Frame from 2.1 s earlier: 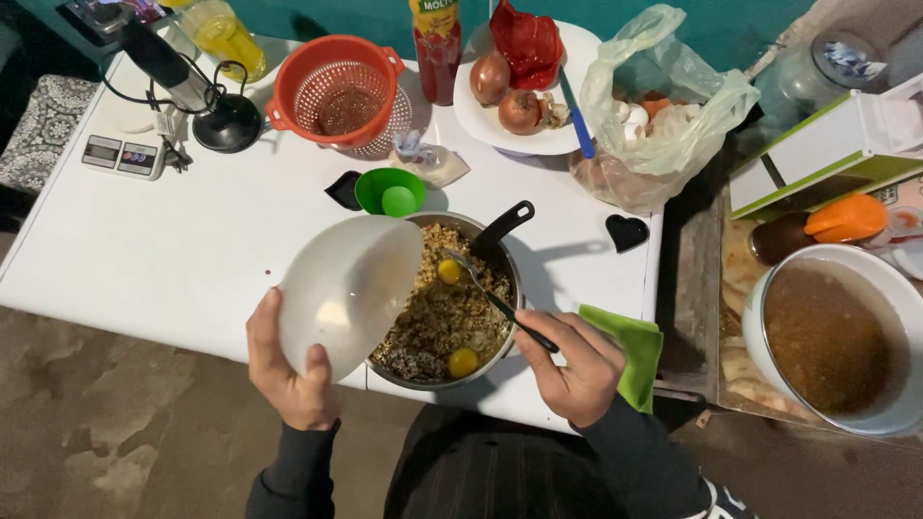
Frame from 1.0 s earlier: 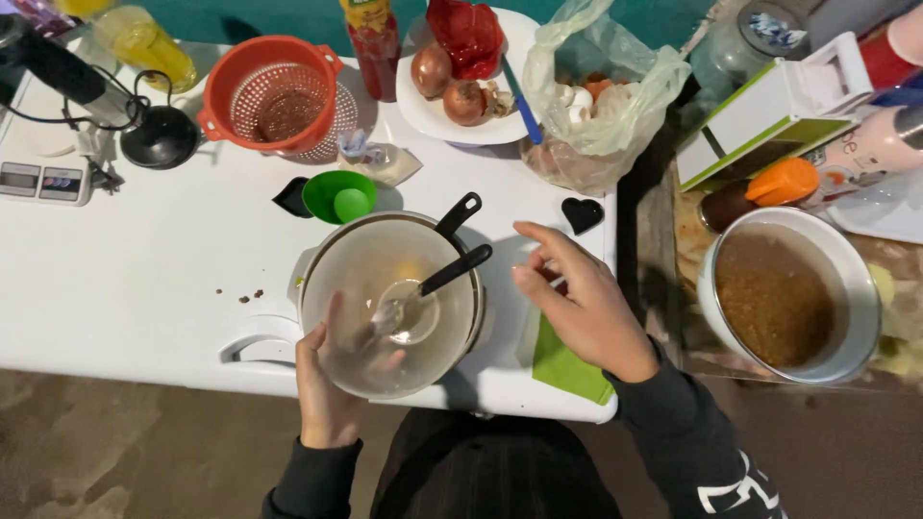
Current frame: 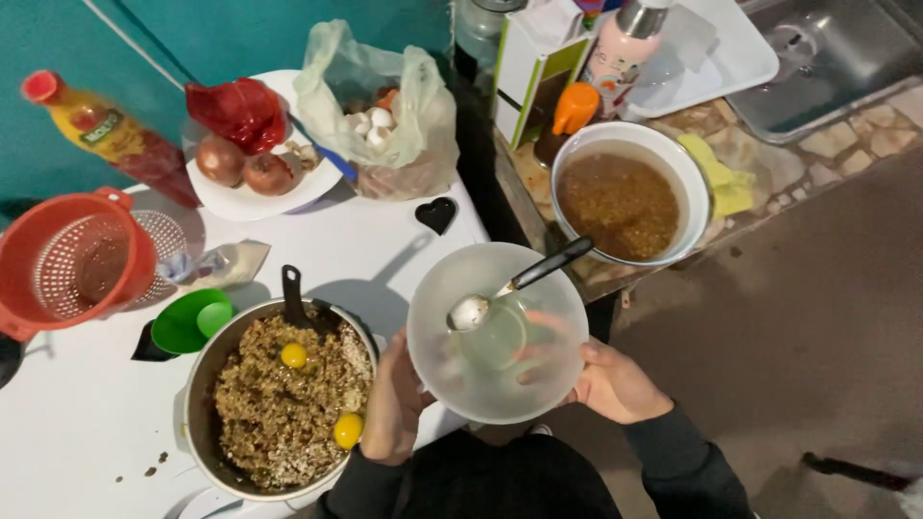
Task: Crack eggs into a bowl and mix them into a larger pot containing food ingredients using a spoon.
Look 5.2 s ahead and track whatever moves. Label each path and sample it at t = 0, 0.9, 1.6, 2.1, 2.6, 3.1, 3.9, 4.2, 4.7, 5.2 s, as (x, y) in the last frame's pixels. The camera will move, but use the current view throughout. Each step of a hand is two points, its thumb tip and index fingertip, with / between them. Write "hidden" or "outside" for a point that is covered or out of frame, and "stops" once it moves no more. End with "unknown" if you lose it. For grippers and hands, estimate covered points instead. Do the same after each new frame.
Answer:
translucent plastic bowl: (498, 333) (772, 162) (745, 133) (758, 132) stops
metal spoon with black handle: (516, 283) (816, 165) (772, 139) (774, 129) stops
green cloth: (505, 339) (505, 339) (505, 339) (505, 339) (433, 401) (422, 464) (450, 435) (462, 435) (484, 328) (478, 343)
left hand: (390, 338)/(423, 320) (495, 438)/(491, 422) (463, 518)/(458, 494) (493, 436)/(485, 412) (462, 447)/(423, 402) (342, 453)/(378, 483) outside (389, 447)/(428, 451) (388, 449)/(431, 429) outside
right hand: (588, 345)/(529, 319) (802, 197)/(786, 188) (757, 169)/(741, 180) (496, 368)/(487, 335) (472, 365)/(448, 370) (452, 496)/(425, 465) (491, 456)/(471, 432) (491, 486)/(464, 460) (458, 378)/(439, 337) (161, 279)/(170, 253)

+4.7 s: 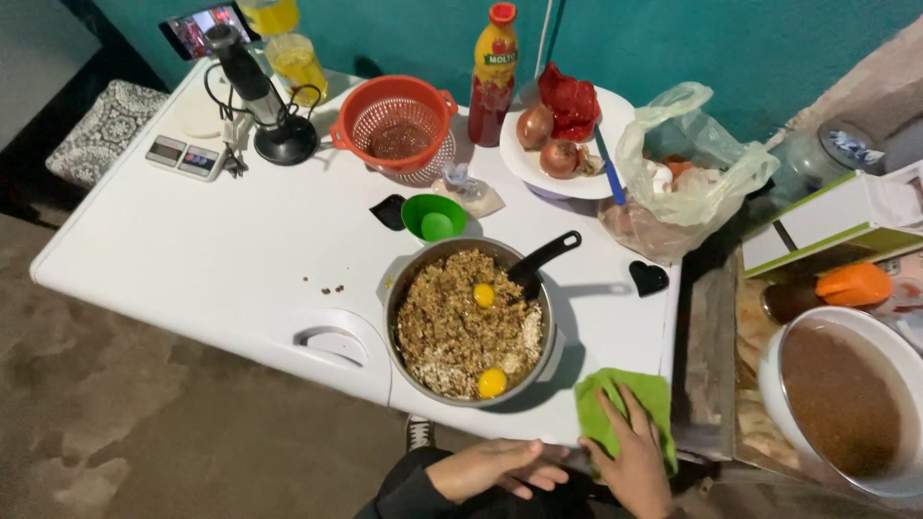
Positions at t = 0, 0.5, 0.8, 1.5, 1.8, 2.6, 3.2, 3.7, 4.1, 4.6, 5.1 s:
green cloth: (626, 414) (615, 433) stops
black and steel immersion blender: (260, 101) (260, 101) (278, 115) (309, 121) (324, 109) (352, 87) hidden hidden hidden (355, 101) (355, 101)
orange-red plastic colander: (394, 123) (394, 123) (394, 123) (414, 41) outside (733, 199) outside outside outside outside hidden
left hand: (533, 437)/(558, 454) (280, 180)/(255, 159) (294, 116)/(249, 88) (313, 110)/(296, 86) (331, 97)/(309, 76) (414, 64)/(393, 36) (536, 223)/(522, 179) (505, 303)/(500, 259) (480, 384)/(479, 341) (645, 504)/(646, 466) (563, 476)/(565, 440)
right hand: (599, 434)/(607, 388) (512, 191)/(517, 178) (442, 172)/(449, 181) (450, 94)/(447, 98) (510, 24)/(506, 30) (782, 311)/(764, 290) outside outside outside outside (651, 323)/(665, 281)

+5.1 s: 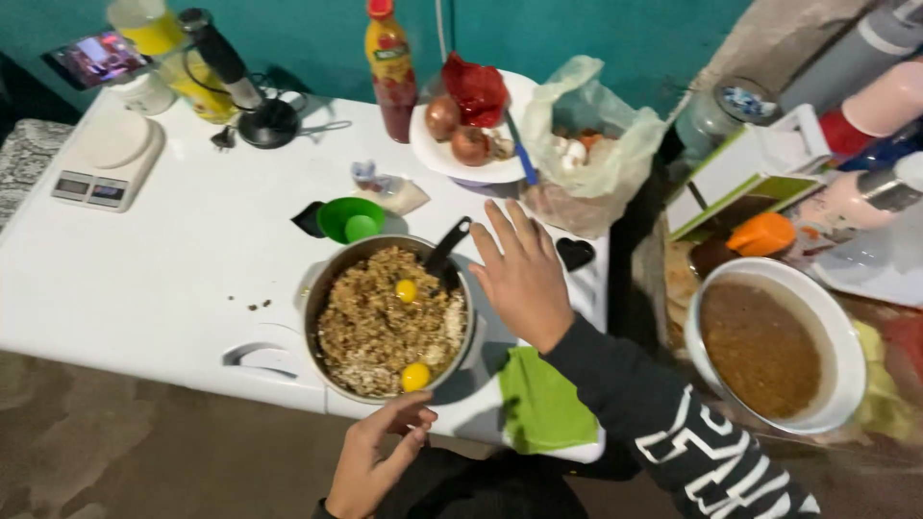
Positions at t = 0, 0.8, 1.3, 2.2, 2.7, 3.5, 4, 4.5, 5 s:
metal pot of grain mixture: (389, 320) (354, 308) (359, 298) stops
large black plastic spoon: (444, 251) (396, 282) (394, 249) (391, 241) (383, 295) (390, 310) (392, 304) (376, 296) (363, 345)
left hand: (414, 426)/(420, 394) (266, 283)/(301, 282) stops
right hand: (473, 272)/(480, 231) (400, 292)/(421, 288) (394, 265)/(413, 259) (388, 255)/(412, 248) (378, 307)/(405, 304) (399, 319)/(412, 318) (398, 308)/(418, 308) (383, 296)/(398, 296) (381, 337)/(388, 326)

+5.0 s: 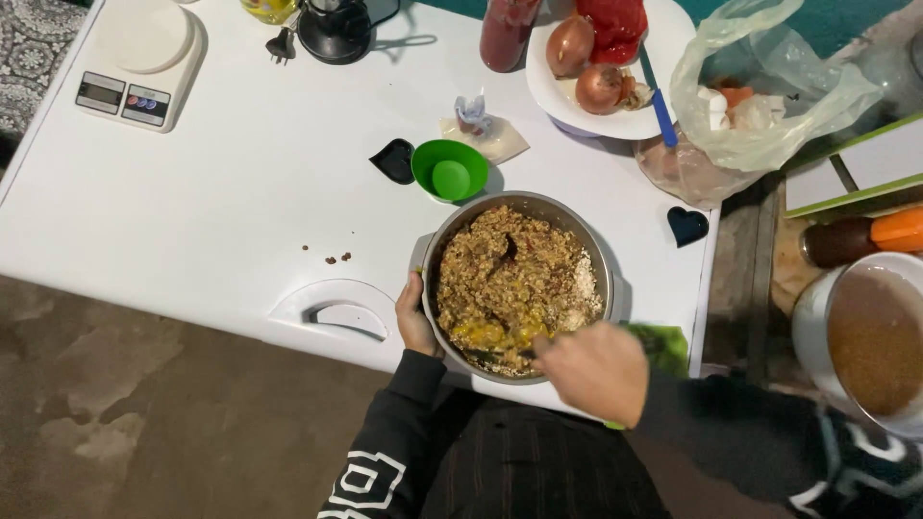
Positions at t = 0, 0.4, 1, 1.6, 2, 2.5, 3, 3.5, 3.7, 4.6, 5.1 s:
large black plastic spoon: (541, 355) (574, 284) (567, 282) (563, 282) (550, 296) (575, 266) (551, 290) (524, 317) (532, 320) (522, 303) (566, 302)
right hand: (555, 344)/(558, 330) (563, 293)/(592, 287) (584, 286)/(597, 291) (556, 291)/(583, 300) (539, 303)/(563, 304) (564, 282)/(592, 291) (537, 302)/(572, 313) (515, 324)/(541, 327) (525, 331)/(556, 339) (524, 316)/(542, 318) (566, 315)/(588, 312)

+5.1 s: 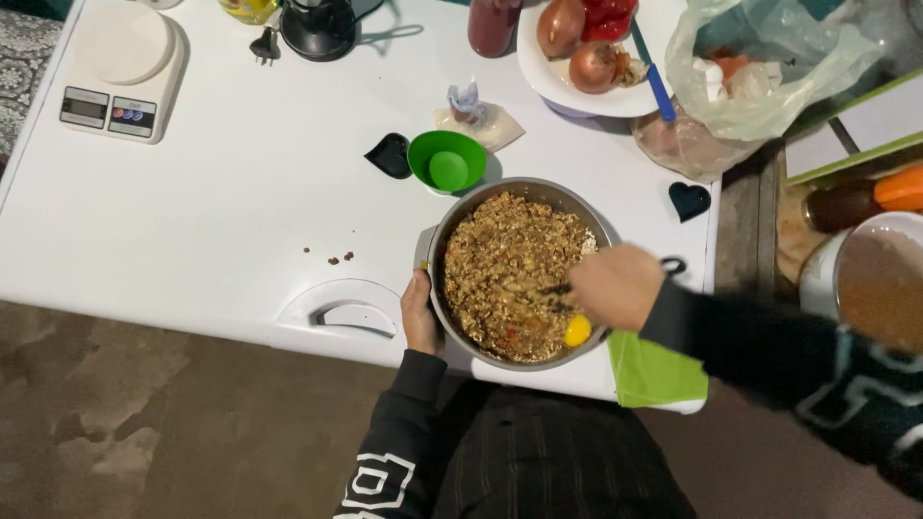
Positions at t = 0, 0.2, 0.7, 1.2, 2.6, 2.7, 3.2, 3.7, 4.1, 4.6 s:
metal pot of grain mixture: (524, 274) (523, 276) (523, 277) (527, 284) (519, 273) (521, 282) (521, 283) (519, 296) (519, 291) (527, 295)
large black plastic spoon: (574, 287) (585, 248) (586, 240) (583, 274) (604, 247) (611, 258) (604, 304) (605, 294) (600, 299) (574, 247)
left hand: (413, 274)/(437, 263) (412, 276)/(438, 266) (412, 279)/(437, 266) (410, 285)/(439, 268) (405, 277)/(434, 262) (405, 273)/(435, 261) (416, 248)/(440, 237) (414, 314)/(430, 297) (411, 311)/(432, 296) (416, 313)/(434, 290)
right hand: (575, 300)/(597, 295) (590, 269)/(607, 271) (587, 255)/(607, 247) (595, 270)/(591, 255) (612, 263)/(622, 276) (623, 267)/(628, 281) (613, 349)/(627, 334) (607, 327)/(613, 316) (620, 325)/(610, 306) (570, 239)/(579, 234)

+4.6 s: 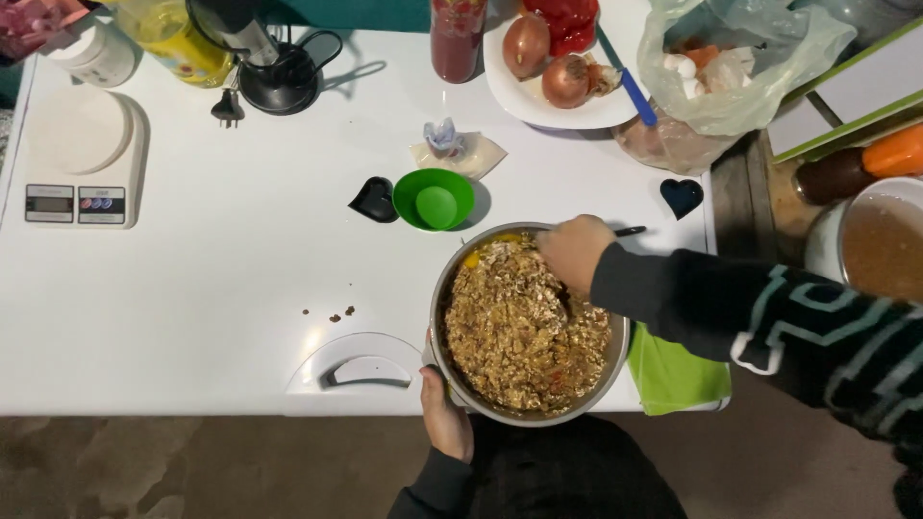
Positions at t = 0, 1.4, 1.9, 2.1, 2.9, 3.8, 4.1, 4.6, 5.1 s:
metal pot of grain mixture: (529, 324) (525, 326) (521, 325) (519, 328) (519, 322) (516, 321) (512, 322) (519, 324) (510, 317)
large black plastic spoon: (568, 267) (564, 279) (584, 287) (591, 287) (554, 338) (571, 309) (575, 293) (499, 249) (597, 287)
left hand: (421, 365)/(435, 332) (422, 367)/(434, 340) (410, 360)/(425, 320) (405, 354)/(425, 313) (402, 341)/(424, 305) (402, 342)/(424, 302) (399, 343)/(421, 305) (401, 346)/(424, 305) (393, 344)/(416, 302)
right hand: (563, 260)/(571, 253) (590, 292)/(581, 268) (605, 296)/(601, 274) (602, 302)/(606, 299) (576, 352)/(586, 350) (576, 335)/(584, 330) (581, 311)/(592, 307) (510, 247)/(519, 238) (619, 293)/(630, 293)

